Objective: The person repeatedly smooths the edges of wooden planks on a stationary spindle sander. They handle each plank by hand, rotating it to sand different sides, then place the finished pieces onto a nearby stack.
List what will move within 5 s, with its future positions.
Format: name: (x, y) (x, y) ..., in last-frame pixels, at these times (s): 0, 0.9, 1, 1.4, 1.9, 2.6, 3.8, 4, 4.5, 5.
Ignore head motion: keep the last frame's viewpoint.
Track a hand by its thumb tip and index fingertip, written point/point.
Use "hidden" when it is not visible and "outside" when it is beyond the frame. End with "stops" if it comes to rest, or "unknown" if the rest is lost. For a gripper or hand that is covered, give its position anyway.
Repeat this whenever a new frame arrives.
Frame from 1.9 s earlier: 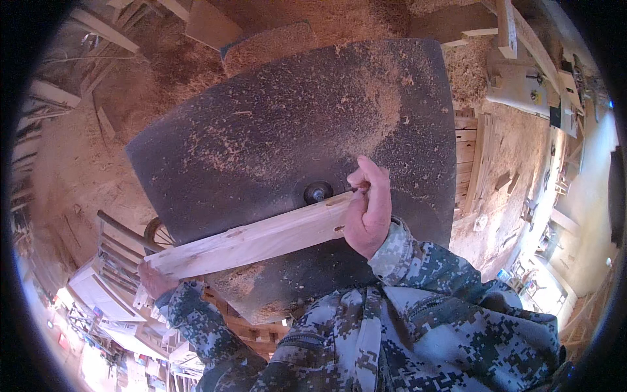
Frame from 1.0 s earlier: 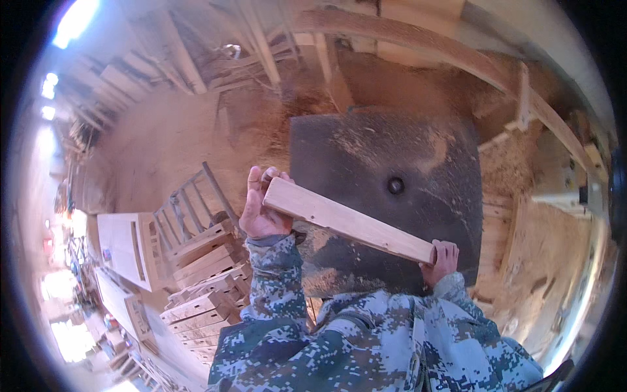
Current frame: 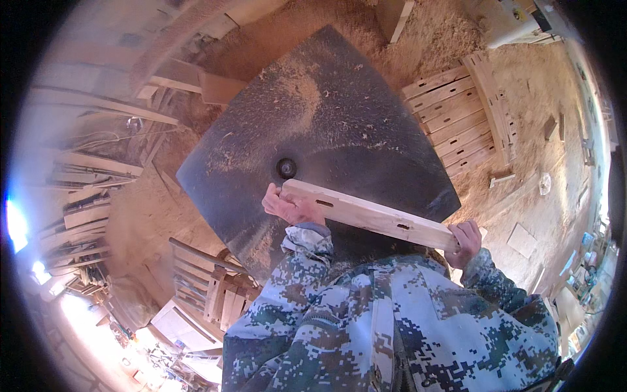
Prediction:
slotted wooden plank: (372, 218) (300, 194) (287, 193) (247, 208) (235, 239) (246, 190) (419, 175) (426, 177) (411, 174) (435, 163)
left hand: (287, 191)/(273, 184) (212, 173)/(198, 188) (204, 175)/(189, 193) (180, 215)/(184, 215) (184, 274)/(189, 256) (231, 219)/(240, 179) (347, 216)/(332, 189) (363, 227)/(354, 190) (396, 203)/(382, 168) (353, 241)/(347, 210)
right hand: (453, 248)/(451, 226) (385, 211)/(381, 175) (369, 206)/(360, 170) (304, 202)/(271, 167) (293, 224)/(270, 207) (297, 246)/(291, 219) (446, 158)/(430, 148) (453, 170)/(438, 159) (435, 172)/(422, 163) (427, 166)/(438, 160)

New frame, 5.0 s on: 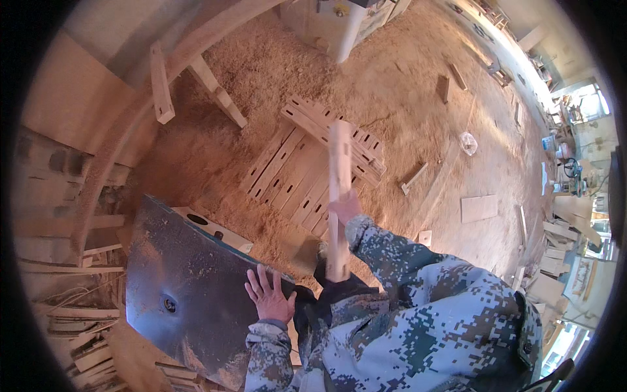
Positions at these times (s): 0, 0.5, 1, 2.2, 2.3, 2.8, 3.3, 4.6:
slotted wooden plank: (339, 196) (320, 148) stops
slotted wooden plank: hidden hidden hidden (307, 391) (307, 391) (307, 391) (308, 390) outside
left hand: (295, 294)/(276, 274) (300, 307)/(282, 288) (298, 301)/(283, 279) (315, 389)/(321, 391) (310, 384)/(320, 384) (302, 388)/(310, 389) outside/(311, 391) outside
right hand: (330, 204)/(340, 192) (330, 172)/(328, 151) (329, 186)/(328, 167) (342, 234)/(334, 225) (346, 231)/(337, 222) (357, 225)/(349, 217) (361, 216)/(353, 208) (347, 246)/(335, 242)

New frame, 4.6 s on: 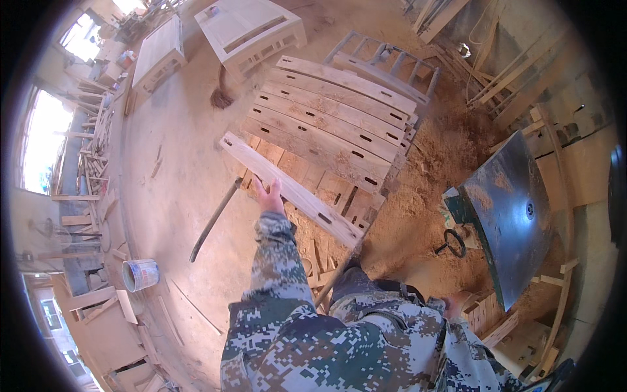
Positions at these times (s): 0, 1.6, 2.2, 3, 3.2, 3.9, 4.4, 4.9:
slotted wooden plank: (289, 188) (528, 296) (501, 264) (504, 255) (503, 254) (504, 257) (502, 260) (499, 253)
left hand: (277, 178)/(257, 171) (459, 245)/(464, 237) (511, 255)/(519, 255) (516, 253)/(515, 251) (515, 251)/(514, 249) (517, 257)/(523, 254) (511, 259)/(515, 254) (512, 251)/(515, 247)
right hand: (435, 305)/(440, 296) (504, 308)/(522, 301) (481, 299)/(496, 287) (485, 296)/(500, 288) (482, 295)/(498, 288) (484, 301)/(497, 293) (484, 298)/(496, 292) (477, 296)/(490, 289)

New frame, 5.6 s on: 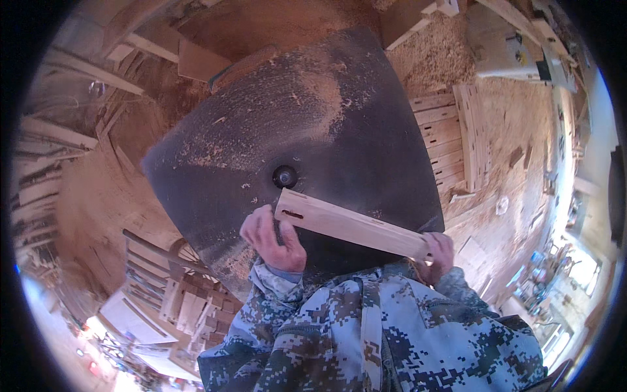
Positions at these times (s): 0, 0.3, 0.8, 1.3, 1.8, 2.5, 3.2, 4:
slotted wooden plank: (355, 226) (356, 230) (345, 224) (342, 223) (325, 217) (306, 215) (305, 212) (296, 217)
left hand: (285, 222)/(274, 207) (260, 201)/(247, 191) (231, 194)/(220, 185) (230, 192)/(217, 182) (203, 183)/(190, 182) (189, 198)/(172, 199) (188, 204)/(172, 206) (178, 220)/(165, 220)
right hand: (418, 259)/(425, 235) (429, 258)/(436, 239) (427, 252)/(431, 232) (426, 253)/(430, 231) (413, 246)/(417, 219) (410, 223)/(406, 200) (405, 218)/(403, 192) (412, 191)/(405, 177)

